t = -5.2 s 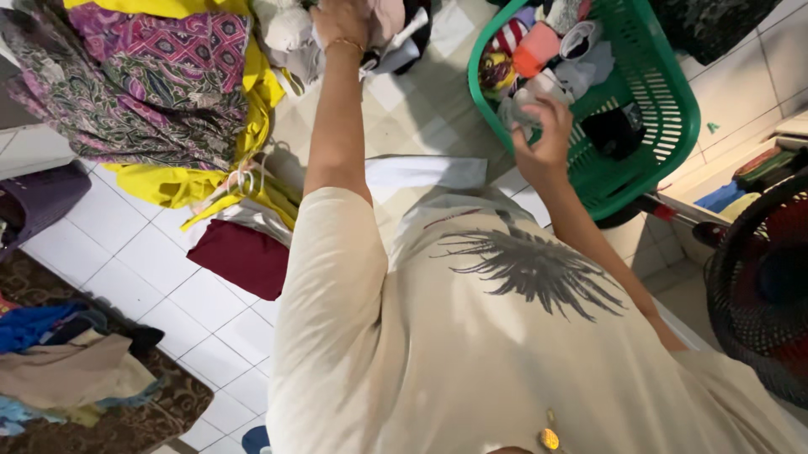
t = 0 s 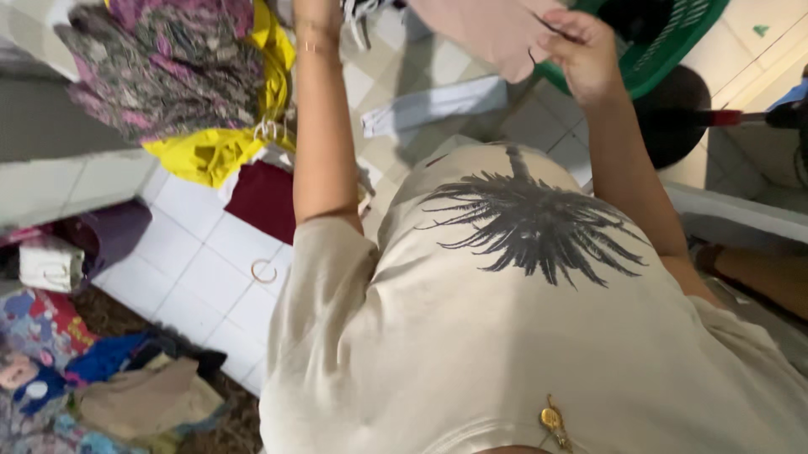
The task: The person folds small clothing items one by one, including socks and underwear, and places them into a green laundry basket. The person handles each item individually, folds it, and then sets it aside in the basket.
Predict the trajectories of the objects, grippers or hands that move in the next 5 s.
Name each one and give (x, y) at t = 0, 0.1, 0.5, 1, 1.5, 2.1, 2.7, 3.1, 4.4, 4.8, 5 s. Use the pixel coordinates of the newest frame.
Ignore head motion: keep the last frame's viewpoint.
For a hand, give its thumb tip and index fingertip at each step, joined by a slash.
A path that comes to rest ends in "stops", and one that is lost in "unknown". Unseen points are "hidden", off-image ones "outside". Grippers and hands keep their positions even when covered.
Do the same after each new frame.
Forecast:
pale pink split-toe socks: (480, 28) (436, 57) (421, 121) (404, 105) stops
light grey socks: hidden hidden (434, 71) (430, 80) (470, 83) (519, 74) (541, 59) (549, 69) (574, 107) stops
white socks with grey stripe: hidden hidden hidden hidden hidden hidden hidden hidden (377, 26) (482, 35) (509, 47)
right hand: (547, 39)/(548, 23) (522, 72)/(522, 57) (484, 151)/(488, 130) (490, 135)/(489, 120) (473, 93)/(458, 100) (518, 89)/(536, 76) (528, 67)/(559, 53) (537, 76)/(575, 46) (478, 59)/(480, 47) (495, 41)/(497, 29) (517, 70)/(529, 52)

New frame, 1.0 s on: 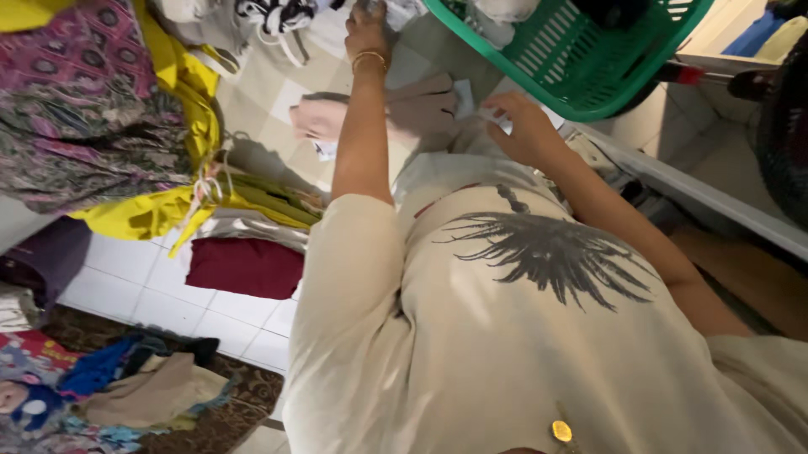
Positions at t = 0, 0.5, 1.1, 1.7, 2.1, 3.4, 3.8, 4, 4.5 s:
light grey socks: (396, 13) (460, 68) (532, 62) (566, 43) (574, 40) (593, 51) stops
white socks with grey stripe: hidden hidden hidden hidden hidden outside (484, 40) (524, 51) (569, 51)
left hand: (390, 35)/(384, 2) (448, 116)/(438, 70) (514, 81)/(504, 61) (536, 70)/(532, 56) (542, 110)/(552, 75) (318, 15)/outside (480, 97)/(446, 77) (500, 88)/(493, 77) (512, 59)/(525, 32)
right hand: (488, 130)/(486, 108) (464, 79)/(442, 83) (530, 87)/(557, 72) (547, 65)/(597, 52) (557, 61)/(621, 33) (472, 43)/(475, 24) (503, 46)/(506, 21) (532, 81)/(551, 51) (615, 81)/(594, 46)

